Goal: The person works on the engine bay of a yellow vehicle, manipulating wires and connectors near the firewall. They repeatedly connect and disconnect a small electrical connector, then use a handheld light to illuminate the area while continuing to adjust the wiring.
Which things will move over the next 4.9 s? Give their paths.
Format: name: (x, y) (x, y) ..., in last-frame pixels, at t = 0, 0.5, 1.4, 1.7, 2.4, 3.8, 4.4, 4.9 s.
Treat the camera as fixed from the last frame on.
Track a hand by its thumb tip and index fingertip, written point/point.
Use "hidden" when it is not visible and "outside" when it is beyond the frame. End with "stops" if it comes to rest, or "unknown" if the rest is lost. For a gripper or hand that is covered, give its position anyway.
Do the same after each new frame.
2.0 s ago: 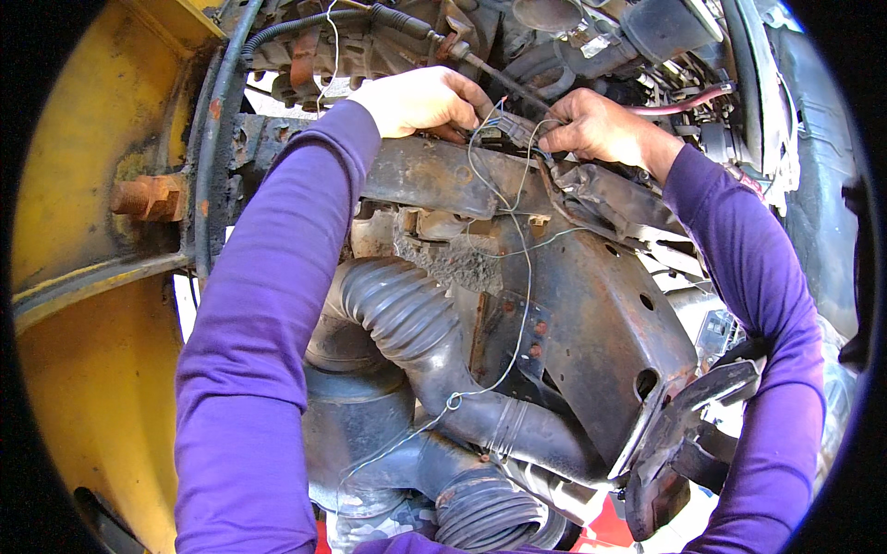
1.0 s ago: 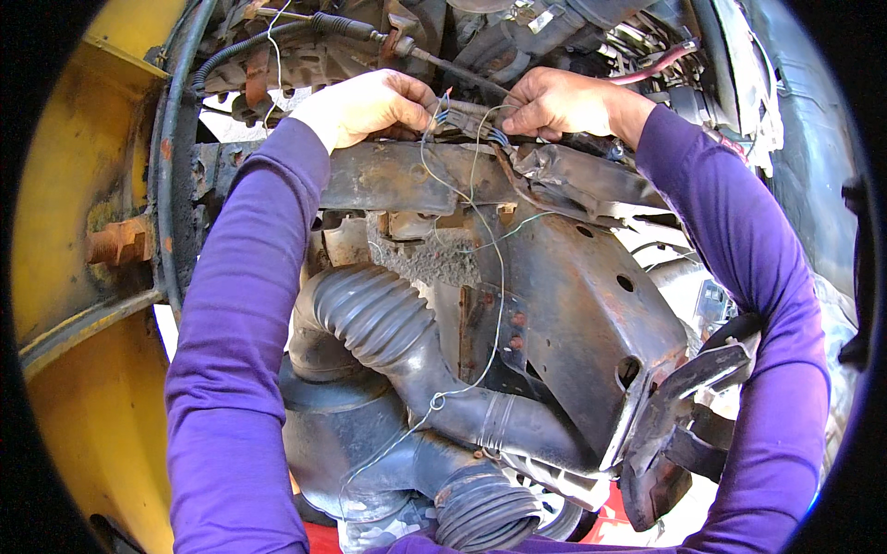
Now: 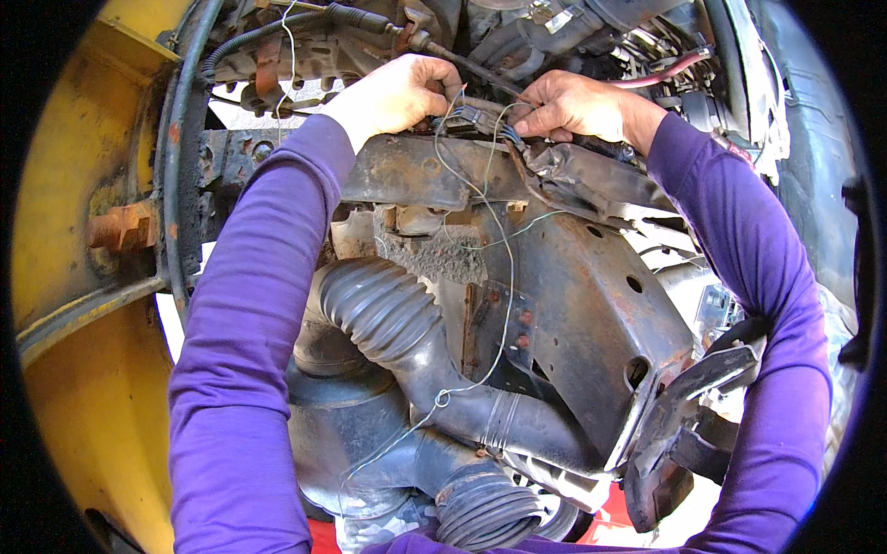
grey wiring harness connector: (482, 118) (486, 115) (479, 115) (483, 113) (472, 113) (470, 113) (456, 112) hidden
black test light with wire lead: hidden hidden hidden hidden hidden hidden (750, 286) (448, 301)
orange utility knife: hidden hidden hidden hidden hidden (485, 87) (532, 74) (338, 69)
left hand: (445, 113)/(458, 104) (450, 120)/(451, 110) (446, 122)/(449, 118) (449, 122)/(448, 117) (448, 119)/(453, 110) (451, 134)/(458, 125) (429, 113)/(444, 112) (389, 100)/(396, 95)
right hand: (519, 134)/(518, 136) (520, 135)/(523, 134) (511, 140)/(517, 128) (494, 129)/(487, 107) (482, 129)/(476, 108) (490, 132)/(505, 99) (525, 123)/(579, 185) (423, 81)/(422, 96)

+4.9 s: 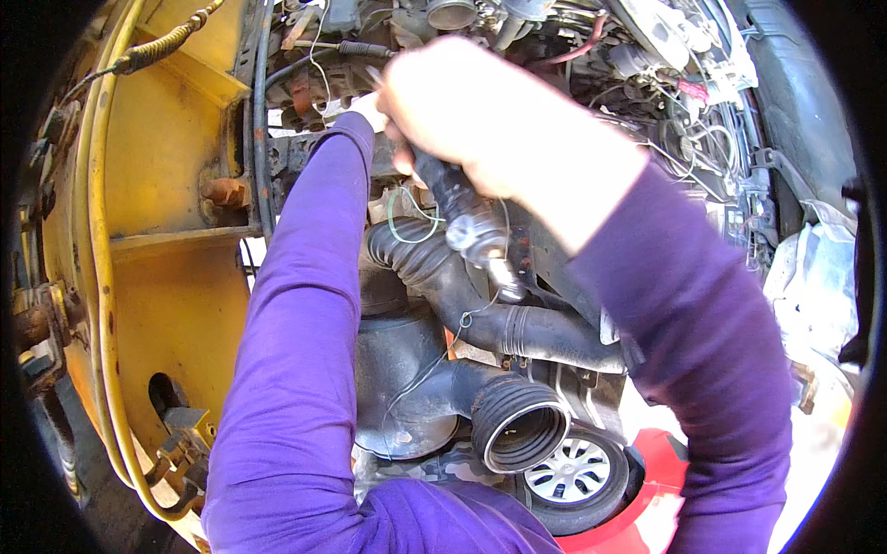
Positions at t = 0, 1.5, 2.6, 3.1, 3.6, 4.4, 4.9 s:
black test light with wire lead: (462, 211) (464, 192) stops
orange utility knife: (383, 86) (462, 118) stops
left hand: (414, 107)/(419, 102) (453, 116)/(459, 117) (453, 117)/(463, 117) (454, 115)/(460, 117) (452, 117)/(458, 117) stops
right hand: (428, 87)/(430, 95) (462, 124)/(451, 137) (465, 125)/(457, 134) (461, 127)/(451, 141) (457, 124)/(449, 138) (453, 130)/(447, 124) (456, 127)/(450, 119)

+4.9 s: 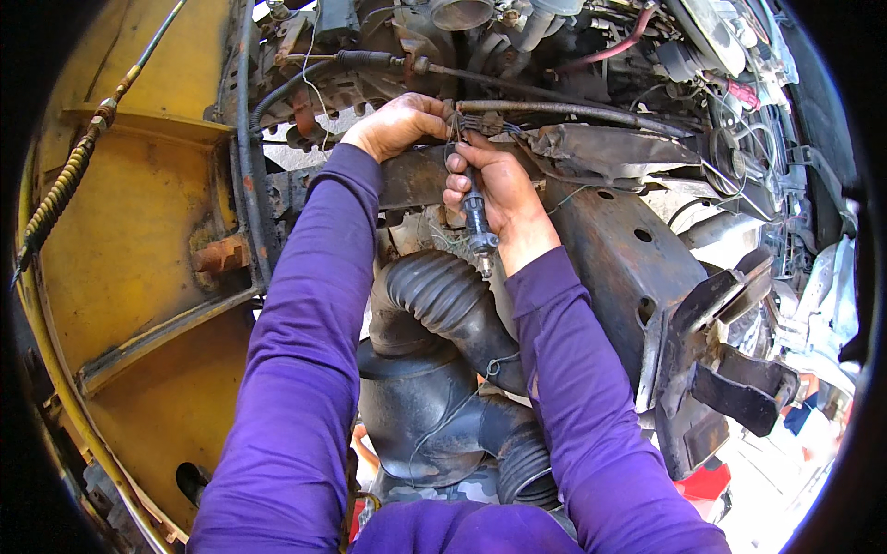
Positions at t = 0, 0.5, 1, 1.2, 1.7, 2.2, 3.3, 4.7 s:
black test light with wire lead: (477, 216) (474, 219) (464, 216) (466, 211) (452, 201) (459, 221) (479, 235) (467, 229)

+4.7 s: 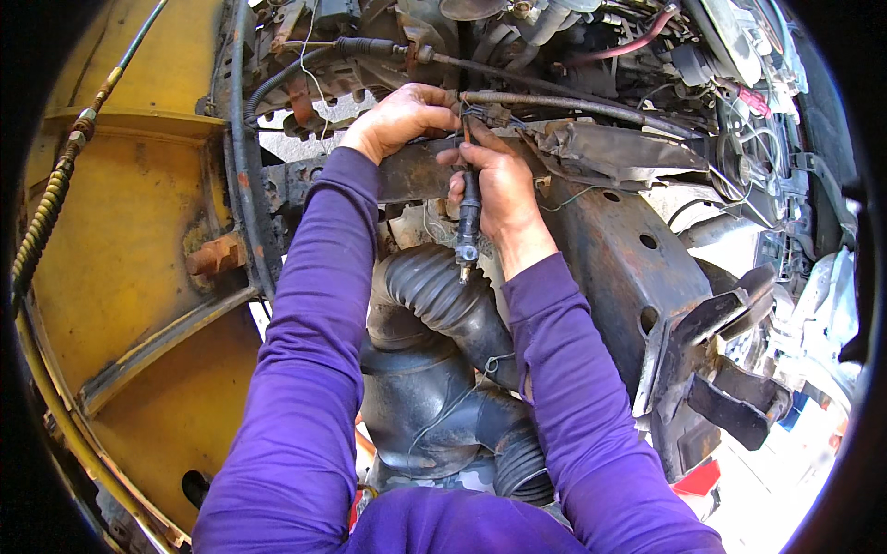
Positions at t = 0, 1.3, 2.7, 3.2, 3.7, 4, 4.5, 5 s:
black test light with wire lead: (468, 220) (451, 209) (518, 249) (480, 219) (473, 208) (485, 223) stops
right hand: (466, 144)/(456, 123) (458, 130)/(453, 109) (470, 158)/(475, 127) (465, 137)/(449, 125) (464, 133)/(451, 120) stops

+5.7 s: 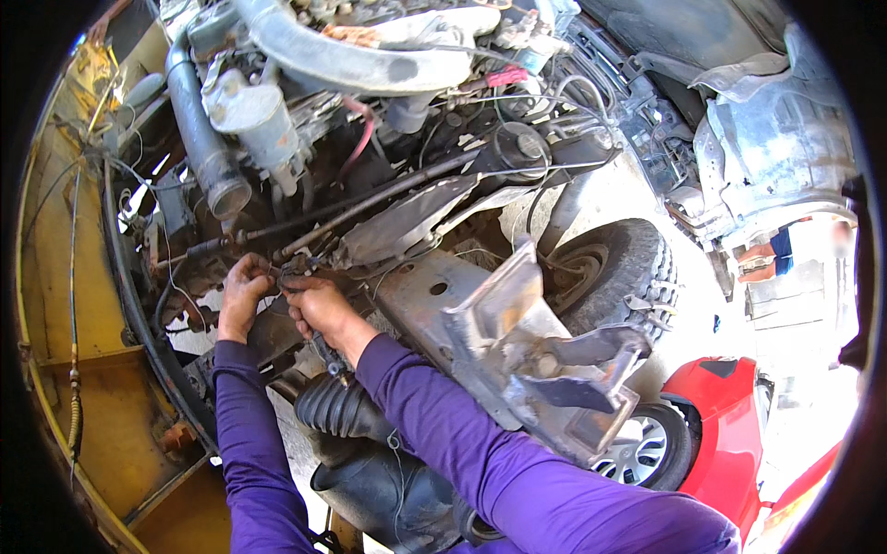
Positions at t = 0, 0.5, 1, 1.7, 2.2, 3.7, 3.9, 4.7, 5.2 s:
grey wiring harness connector: (292, 266) (283, 271) (283, 271) (283, 271) (283, 271) (283, 271) (283, 268) (277, 277) (283, 273)
left hand: (267, 279)/(268, 266) (246, 303)/(227, 288) (261, 302)/(247, 293) (260, 301)/(246, 289) (261, 283)/(257, 270) (269, 279)/(264, 272) (268, 278)/(263, 270) (264, 289)/(261, 284) (257, 285)/(254, 276)

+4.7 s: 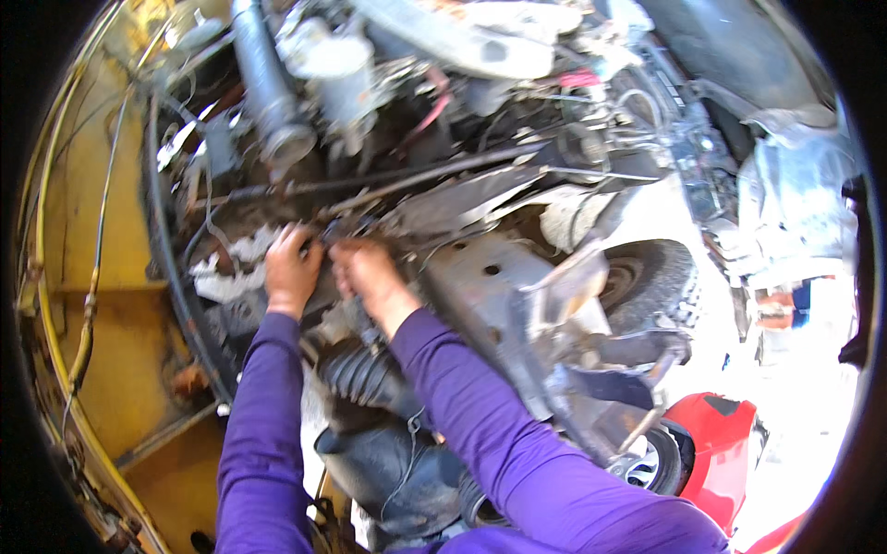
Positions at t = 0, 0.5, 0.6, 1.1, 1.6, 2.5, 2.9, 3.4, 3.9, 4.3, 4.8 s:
grey wiring harness connector: (337, 231) (341, 226) (340, 227) (353, 216) (352, 217) (352, 219) (354, 216) (340, 226) (346, 222) stops
black test light with wire lead: (366, 325) (361, 323) (367, 322) (379, 304) (390, 307) (386, 306) (389, 305) (386, 317) (375, 316) stops

